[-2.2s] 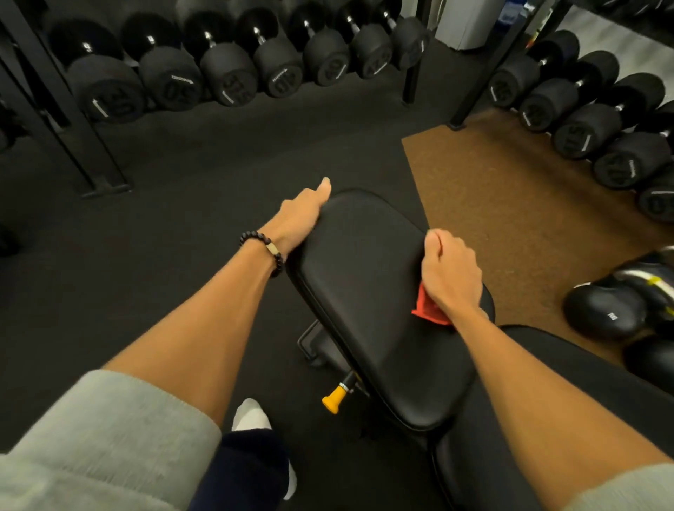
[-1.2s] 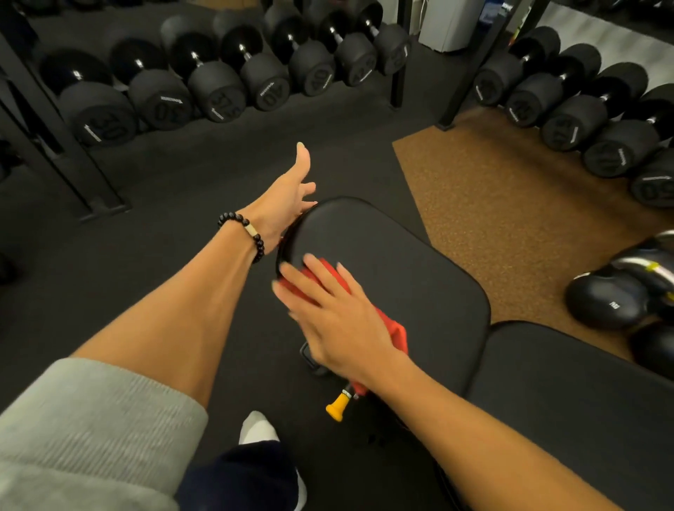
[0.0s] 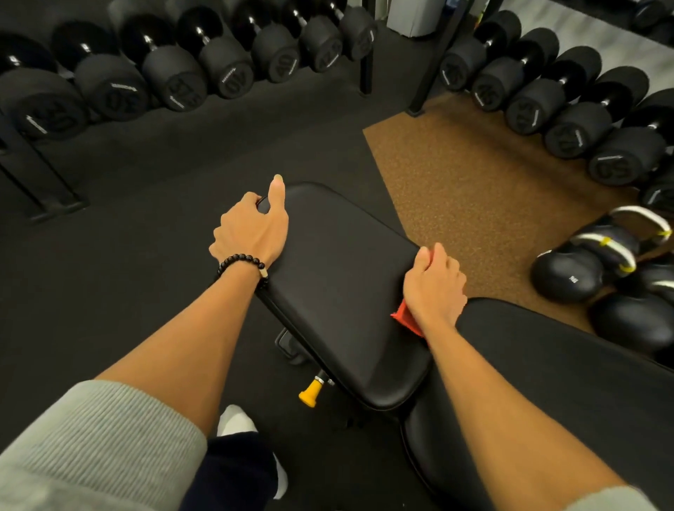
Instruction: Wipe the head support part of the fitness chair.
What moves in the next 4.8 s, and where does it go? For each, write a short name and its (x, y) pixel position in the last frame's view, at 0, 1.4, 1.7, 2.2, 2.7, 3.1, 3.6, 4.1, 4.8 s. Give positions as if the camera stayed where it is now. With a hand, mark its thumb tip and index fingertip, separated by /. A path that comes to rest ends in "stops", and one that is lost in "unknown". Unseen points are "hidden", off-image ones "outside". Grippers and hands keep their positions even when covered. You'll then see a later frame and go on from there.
red towel: (417, 301) (457, 361) (469, 325) (478, 319) (499, 326) (334, 340) (336, 239) (294, 295) (390, 280)
left hand: (275, 178)/(270, 216) (280, 181)/(266, 217) (276, 180)/(264, 219) (274, 179)/(265, 217) (274, 189)/(266, 214) (252, 193)/(249, 224) (229, 165)/(244, 198) (280, 166)/(280, 187) (317, 200)/(279, 183)
right hand: (427, 254)/(439, 248) (439, 379)/(438, 340) (448, 328)/(450, 296) (465, 319)/(469, 291) (510, 296)/(505, 273) (330, 378)/(314, 341) (334, 205)/(340, 185) (276, 316)/(270, 267) (381, 271)/(392, 242)

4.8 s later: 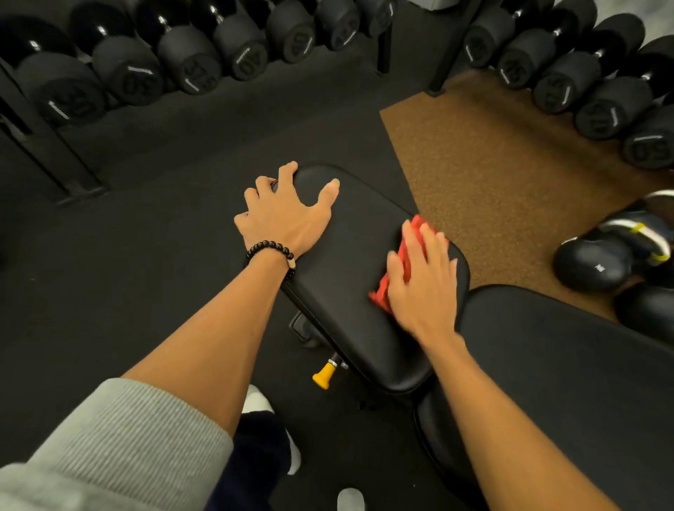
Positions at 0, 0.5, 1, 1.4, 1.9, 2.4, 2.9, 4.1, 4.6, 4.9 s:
red towel: (405, 266) (422, 313) (386, 334) (435, 337) (408, 248) (367, 234) (375, 325) (566, 338) (647, 358) outside
left hand: (332, 182)/(294, 165) (334, 184)/(293, 165) (333, 182)/(293, 165) (335, 180)/(295, 166) (330, 174)/(296, 162) (250, 113)/(260, 146) (364, 196)/(318, 148) (482, 328)/(485, 309) (484, 324)/(486, 309) (489, 326)/(486, 316)
right hand: (396, 256)/(409, 226) (415, 307)/(414, 271) (373, 335)/(370, 294) (446, 318)/(465, 293) (386, 228)/(403, 203) (346, 222)/(354, 189) (340, 315)/(333, 275) (542, 340)/(543, 307) (614, 359)/(620, 329) outside

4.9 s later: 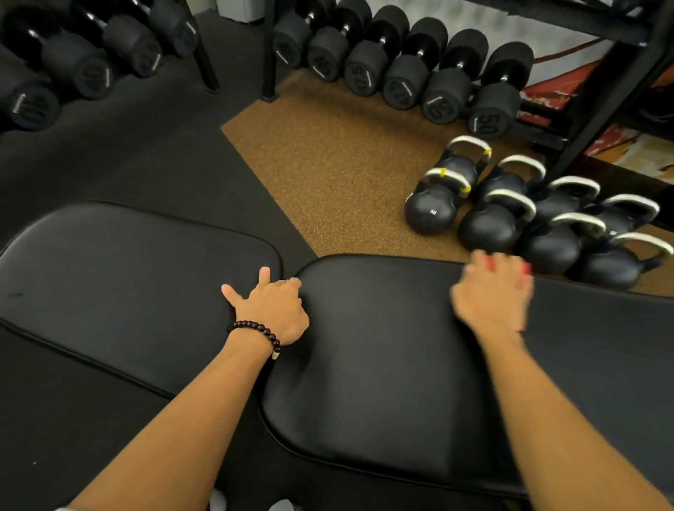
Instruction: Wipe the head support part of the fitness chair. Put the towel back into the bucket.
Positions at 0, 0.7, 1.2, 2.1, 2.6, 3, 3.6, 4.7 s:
red towel: (499, 283) (465, 296) (453, 387) (589, 413) (484, 471) (546, 486) outside outside
left hand: (295, 299)/(298, 291) (287, 290)/(292, 280) (361, 360)/(353, 353) (423, 420)/(417, 400) (474, 441)/(463, 422) (580, 421)/(537, 413) outside outside
right hand: (469, 286)/(477, 276) (434, 304)/(439, 274) (430, 417)/(423, 367) (545, 436)/(549, 383) (482, 437)/(467, 421) (552, 493)/(538, 466) outside outside

